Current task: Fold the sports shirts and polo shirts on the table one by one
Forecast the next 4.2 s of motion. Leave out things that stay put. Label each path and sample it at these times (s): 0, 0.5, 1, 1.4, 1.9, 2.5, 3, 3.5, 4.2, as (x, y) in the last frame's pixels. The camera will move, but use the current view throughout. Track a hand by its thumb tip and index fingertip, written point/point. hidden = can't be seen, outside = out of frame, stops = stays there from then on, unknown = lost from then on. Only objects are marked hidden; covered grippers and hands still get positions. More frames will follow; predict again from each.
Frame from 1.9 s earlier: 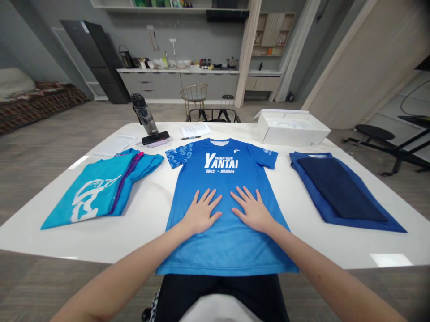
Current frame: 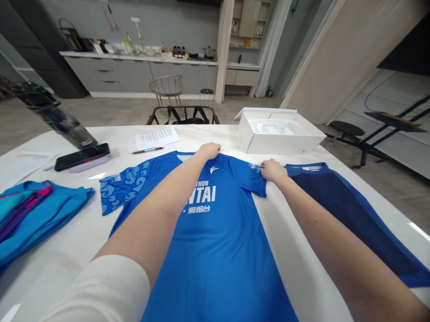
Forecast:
blue Yantai Marathon T-shirt: (205, 241) (202, 240) (186, 248) (187, 243) (185, 243) (183, 244) (184, 251) (181, 255) (172, 285)
right hand: (261, 168)/(261, 165) (259, 166)/(260, 168) (184, 148)/(187, 152) (212, 156)/(210, 154) (215, 155)/(214, 154) (202, 155)/(205, 148) (196, 200)/(195, 192) (233, 286)/(232, 271) outside

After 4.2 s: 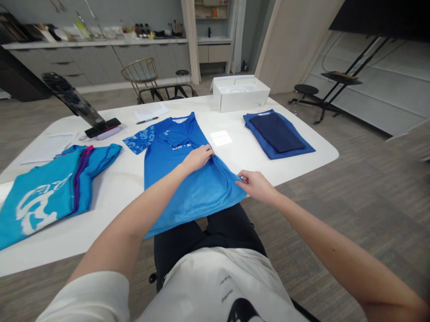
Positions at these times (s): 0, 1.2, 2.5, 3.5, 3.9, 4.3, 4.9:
left hand: (209, 156)/(213, 157) (186, 173)/(191, 173) (170, 127)/(169, 126) (160, 127)/(158, 128) (134, 134)/(132, 134) (129, 132)/(130, 134) (173, 113)/(174, 116)
right hand: (237, 182)/(237, 182) (202, 207)/(202, 205) (194, 123)/(193, 122) (189, 115)/(191, 115) (162, 121)/(160, 120) (157, 122)/(158, 124) (179, 114)/(180, 117)

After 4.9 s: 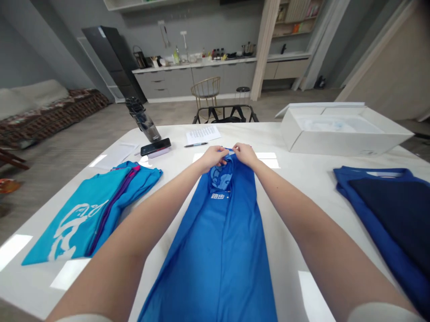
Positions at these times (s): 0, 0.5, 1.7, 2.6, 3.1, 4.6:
blue Yantai Marathon T-shirt: (222, 224) (222, 223) (233, 224) (230, 243) (226, 248) (229, 279)
left hand: (227, 151)/(226, 154) (216, 154)/(221, 150) (227, 170)/(229, 168) (201, 249)/(205, 239) (180, 271)/(186, 260) outside
right hand: (233, 149)/(232, 151) (231, 167)/(235, 168) (245, 168)/(248, 162) (215, 238)/(211, 231) (202, 249)/(203, 242) outside

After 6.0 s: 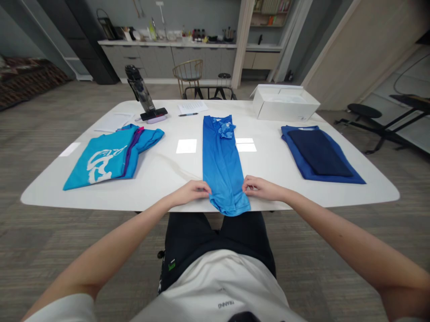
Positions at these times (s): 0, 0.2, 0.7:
blue Yantai Marathon T-shirt: (222, 159) (221, 147) (220, 144)
left hand: (211, 194)/(211, 195) (209, 154)/(208, 156) (213, 143)/(209, 146)
right hand: (244, 192)/(244, 193) (239, 156)/(240, 158) (229, 146)/(234, 148)

